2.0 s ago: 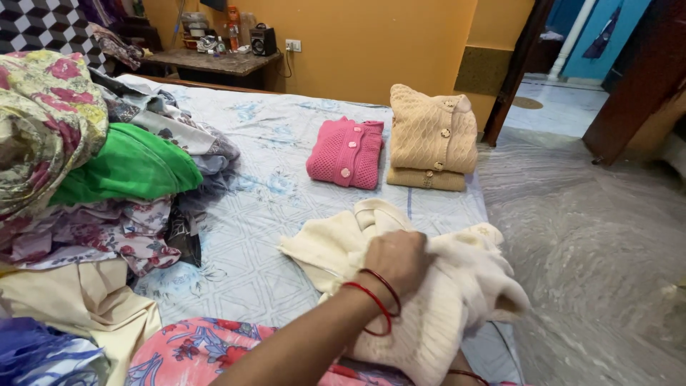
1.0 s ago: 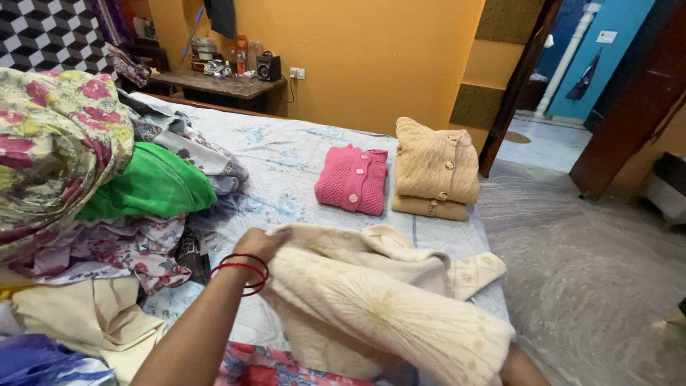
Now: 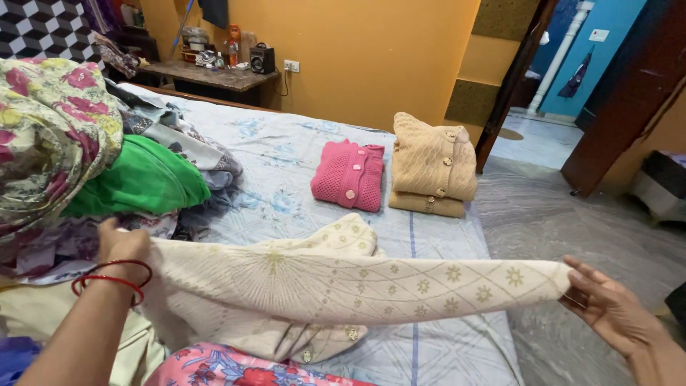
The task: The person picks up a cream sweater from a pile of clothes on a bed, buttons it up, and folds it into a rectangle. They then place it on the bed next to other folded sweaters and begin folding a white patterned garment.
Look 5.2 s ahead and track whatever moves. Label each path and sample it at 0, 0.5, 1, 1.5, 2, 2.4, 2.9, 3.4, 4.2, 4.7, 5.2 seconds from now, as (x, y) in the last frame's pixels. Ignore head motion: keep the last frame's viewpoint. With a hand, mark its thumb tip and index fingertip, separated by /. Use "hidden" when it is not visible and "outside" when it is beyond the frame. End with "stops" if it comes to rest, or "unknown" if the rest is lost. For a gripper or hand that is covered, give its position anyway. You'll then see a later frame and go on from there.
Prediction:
cream patterned cardigan: (295, 287) (321, 284) (319, 274) (323, 272) (331, 285) (338, 283) (348, 292) (345, 301) (391, 222) (465, 199) (419, 206)
left hand: (147, 231)/(131, 225) (380, 306)/(376, 284) (334, 278)/(340, 275) (333, 278)/(344, 283) (330, 284)/(313, 254) (351, 289)/(318, 252) (341, 281)/(367, 246) (344, 262)/(347, 246) (295, 140)/(285, 129) (273, 83)/(265, 89) (288, 104)/(277, 119)
right hand: (567, 275)/(562, 263) (382, 290)/(371, 255) (353, 316)/(358, 300) (345, 316)/(351, 293) (432, 265)/(425, 271) (374, 280)/(368, 273) (359, 277)/(346, 276) (378, 270)/(380, 258) (546, 159)/(529, 148) (600, 84)/(602, 86) (618, 80)/(608, 105)

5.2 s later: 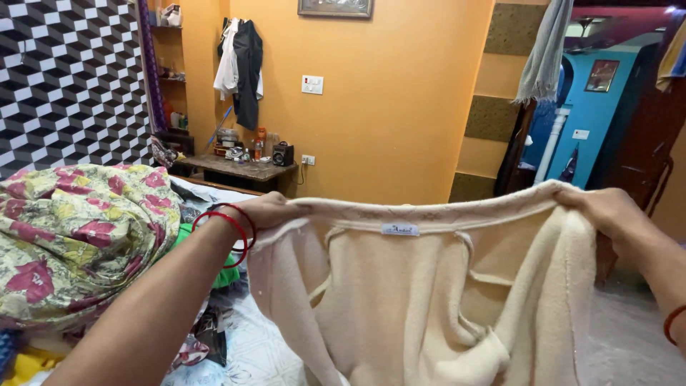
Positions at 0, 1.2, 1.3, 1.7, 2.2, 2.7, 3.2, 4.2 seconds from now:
cream patterned cardigan: (418, 295) (411, 248) (400, 269) (383, 347) (376, 370) stops
left hand: (310, 212)/(299, 221) (322, 97)/(334, 104) (330, 128)/(338, 136) (352, 239)/(341, 222) outside (347, 380)/(344, 375) outside outside
right hand: (562, 193)/(563, 210) (551, 112)/(553, 100) (512, 149)/(522, 128) (421, 237)/(437, 213) outside (431, 362)/(432, 350) outside outside

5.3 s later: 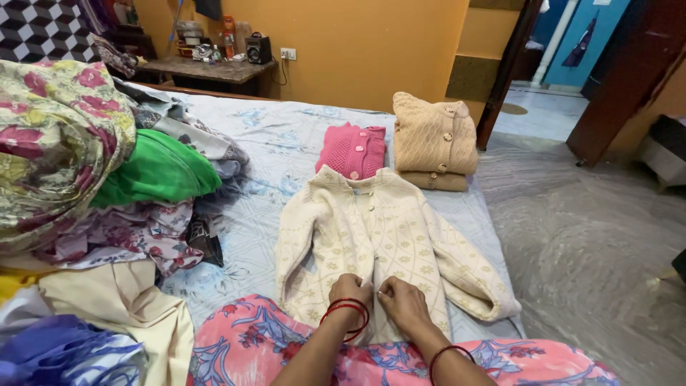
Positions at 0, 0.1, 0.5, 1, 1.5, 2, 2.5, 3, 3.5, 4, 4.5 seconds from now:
left hand: (369, 286)/(359, 288) (367, 287)/(360, 289) (370, 289)/(370, 286) (371, 280)/(372, 281) (368, 278)/(372, 285) (374, 289)/(370, 288) (376, 291)/(371, 287) stops
right hand: (380, 296)/(384, 290) (380, 293)/(384, 288) (379, 289)/(379, 285) (377, 281)/(379, 281) (380, 286)/(380, 283) (385, 289)/(381, 284) (385, 284)/(383, 290) stops

